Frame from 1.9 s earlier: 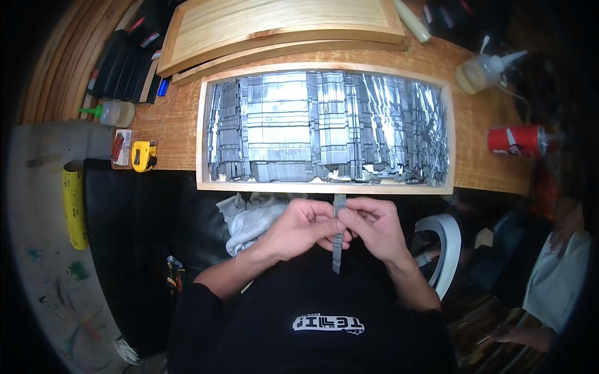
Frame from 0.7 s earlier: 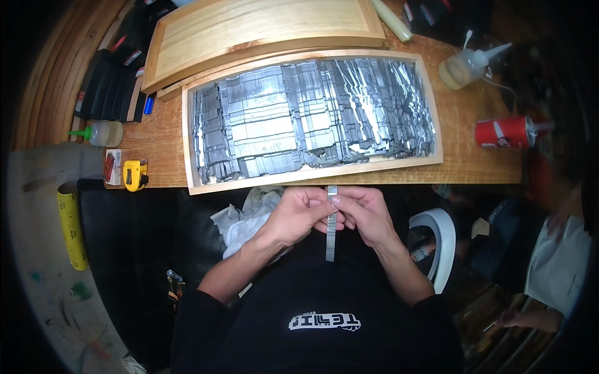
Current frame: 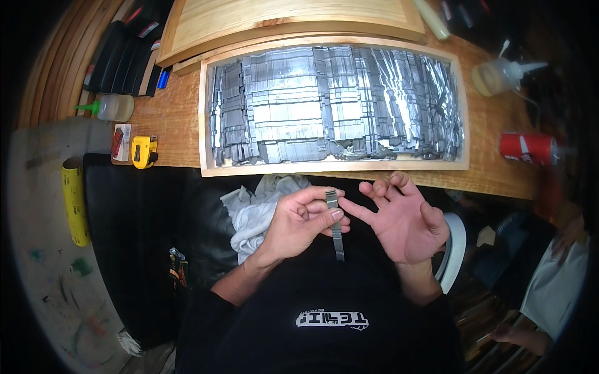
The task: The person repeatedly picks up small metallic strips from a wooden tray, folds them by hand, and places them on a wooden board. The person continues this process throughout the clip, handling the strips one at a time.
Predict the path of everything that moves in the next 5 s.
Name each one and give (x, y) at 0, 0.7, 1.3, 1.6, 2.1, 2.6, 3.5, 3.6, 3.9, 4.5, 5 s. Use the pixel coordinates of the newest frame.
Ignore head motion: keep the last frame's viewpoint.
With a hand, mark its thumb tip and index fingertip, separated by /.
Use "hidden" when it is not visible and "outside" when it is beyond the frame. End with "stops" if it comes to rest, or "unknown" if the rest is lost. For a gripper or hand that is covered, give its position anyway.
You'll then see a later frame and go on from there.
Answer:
narrow bundle of metal strips: (336, 225) (336, 223) (338, 224) (353, 222) (351, 214) (302, 219) (309, 209) (310, 209) (316, 205) stops
left hand: (337, 214)/(342, 192) (338, 214)/(343, 192) (339, 213)/(345, 192) (354, 218)/(364, 207) (353, 210)/(363, 198) (310, 218)/(310, 207) (315, 211)/(316, 200) (316, 211)/(317, 199) (320, 208)/(322, 196) (322, 206)/(324, 193) (322, 204)/(322, 194)
right hand: (428, 208)/(393, 179) (433, 203)/(400, 183) (436, 200)/(404, 186) (352, 232)/(355, 215) (346, 219)/(353, 205) (303, 222)/(299, 213) (311, 214)/(308, 203) (312, 214)/(309, 202) (317, 210)/(316, 200) (323, 204)/(323, 197) (322, 203)/(321, 196)

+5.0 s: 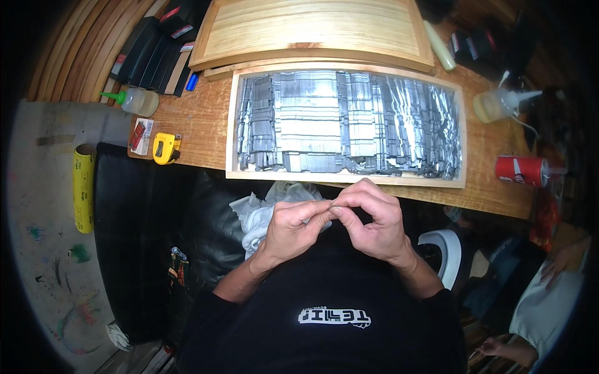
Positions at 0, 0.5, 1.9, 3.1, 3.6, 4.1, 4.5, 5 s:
narrow bundle of metal strips: (331, 209) (323, 211) (356, 229) (319, 224) (317, 221) (329, 219) (332, 215) (364, 204)
left hand: (336, 211)/(336, 202) (351, 206)/(355, 197) (364, 217)/(367, 218) (263, 240)/(319, 213) (267, 217)/(316, 211) (337, 227)/(339, 209) (335, 211)/(336, 197) (334, 194)/(343, 184)
right hand: (337, 209)/(337, 202) (497, 165)/(495, 162) (361, 203)/(354, 202) (322, 230)/(332, 224) (330, 229)/(342, 224) (337, 229)/(348, 227) (337, 243)/(342, 236) (359, 232)/(357, 229)

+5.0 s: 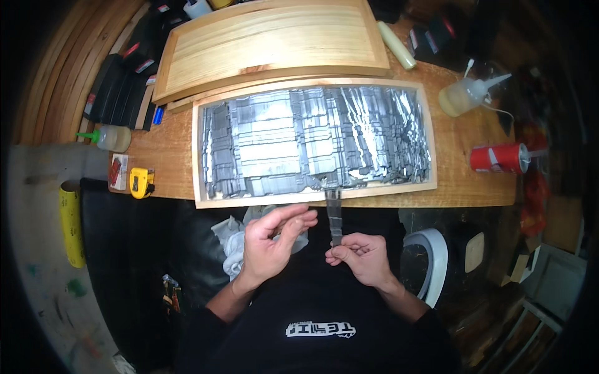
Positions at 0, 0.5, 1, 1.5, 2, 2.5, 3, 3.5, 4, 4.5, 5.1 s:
narrow bundle of metal strips: (335, 217) (301, 202) (294, 193) (286, 202) (285, 202) (287, 200) (282, 187) (258, 184) (228, 166) (185, 53) (186, 70)
left hand: (297, 214)/(307, 202) (274, 164)/(295, 172) (277, 172)/(282, 162) (279, 192)/(279, 156) (276, 193)/(274, 154) (278, 193)/(274, 155) (290, 206)/(293, 189) (257, 187)/(269, 179) (250, 167)/(256, 166) (193, 104)/(163, 86) (191, 105)/(184, 88)
right hand: (333, 245)/(331, 243) (309, 237)/(306, 235) (304, 229)/(302, 227) (307, 245)/(292, 251) (309, 239)/(294, 250) (315, 236)/(300, 246) (294, 230)/(294, 229) (286, 243)/(278, 231) (223, 136)/(225, 120) (189, 19)/(195, 16) (183, 51)/(191, 49)

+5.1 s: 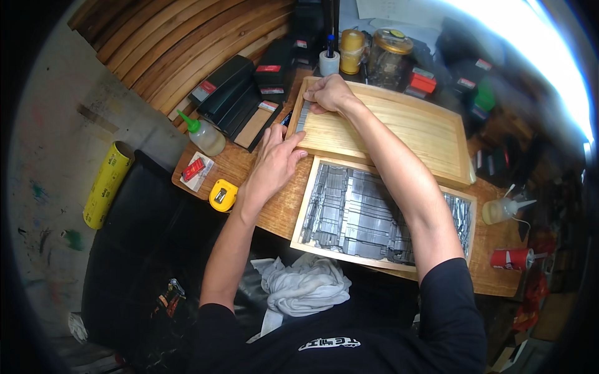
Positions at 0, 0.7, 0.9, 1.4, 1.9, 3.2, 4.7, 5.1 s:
wide bundle of metal strips: hidden hidden hidden (349, 218) (352, 220) (353, 280) (372, 299) (372, 298)
left hand: (305, 152)/(303, 133) (303, 163)/(298, 149) (335, 228)/(331, 219) (325, 226)/(329, 218) (324, 226)/(328, 218) (340, 288)/(364, 278) (383, 292)/(385, 289) (382, 296)/(384, 288)
right hand: (303, 95)/(308, 95) (381, 154)/(379, 151) (385, 201)/(386, 193) (347, 237)/(356, 200) (350, 231)/(351, 216) (352, 323)/(351, 311) (358, 336)/(360, 326) (354, 331)/(357, 323)

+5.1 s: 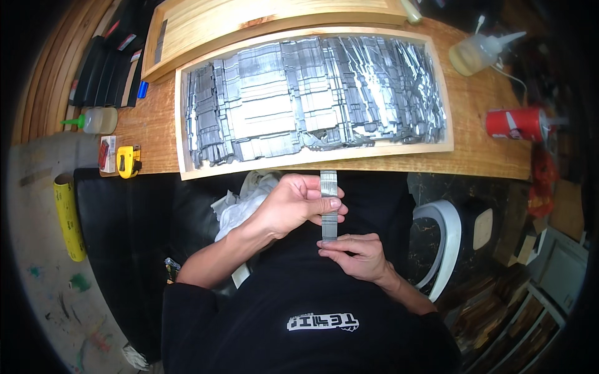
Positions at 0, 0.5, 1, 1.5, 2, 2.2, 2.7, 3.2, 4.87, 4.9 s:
wide bundle of metal strips: (329, 207) (327, 221) (328, 227) (323, 208) (318, 209) (288, 206) (260, 210) (277, 228) (312, 211) (313, 209)
white cloth rag: (241, 206) (241, 206) (241, 206) (241, 206) (241, 206) (241, 206) (269, 204) (265, 216) (233, 204) (233, 204)
left hand: (338, 203)/(342, 190) (335, 218)/(340, 188) (334, 222)/(341, 205) (331, 201)/(335, 192) (324, 211)/(328, 203) (294, 204)/(298, 198) (265, 207)/(267, 201) (283, 221)/(284, 216) (320, 213)/(327, 204) (321, 211)/(328, 202)
right hand: (324, 255)/(323, 244) (447, 200)/(396, 186) (427, 193)/(391, 183) (322, 269)/(321, 252) (325, 261)/(323, 254) (315, 198)/(319, 182) (305, 190)/(291, 168) (271, 209)/(269, 189) (310, 185)/(305, 190) (310, 184)/(306, 188)

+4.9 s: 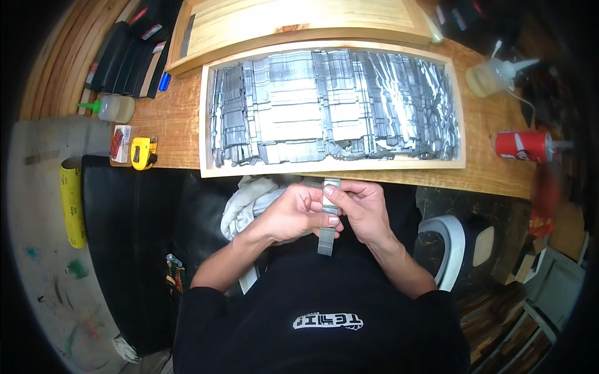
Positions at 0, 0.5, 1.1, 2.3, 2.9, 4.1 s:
wide bundle of metal strips: (328, 216) (367, 212) (374, 210) (321, 214) stops
left hand: (336, 219)/(343, 210) (364, 202)/(372, 196) (367, 204)/(382, 192) (318, 219)/(324, 207) (319, 213)/(321, 202) (319, 214)/(322, 203)
right hand: (328, 191)/(323, 195) (361, 214)/(366, 200) (365, 212)/(371, 197) (318, 220)/(318, 206) (329, 202)/(325, 191) (323, 213)/(328, 206)

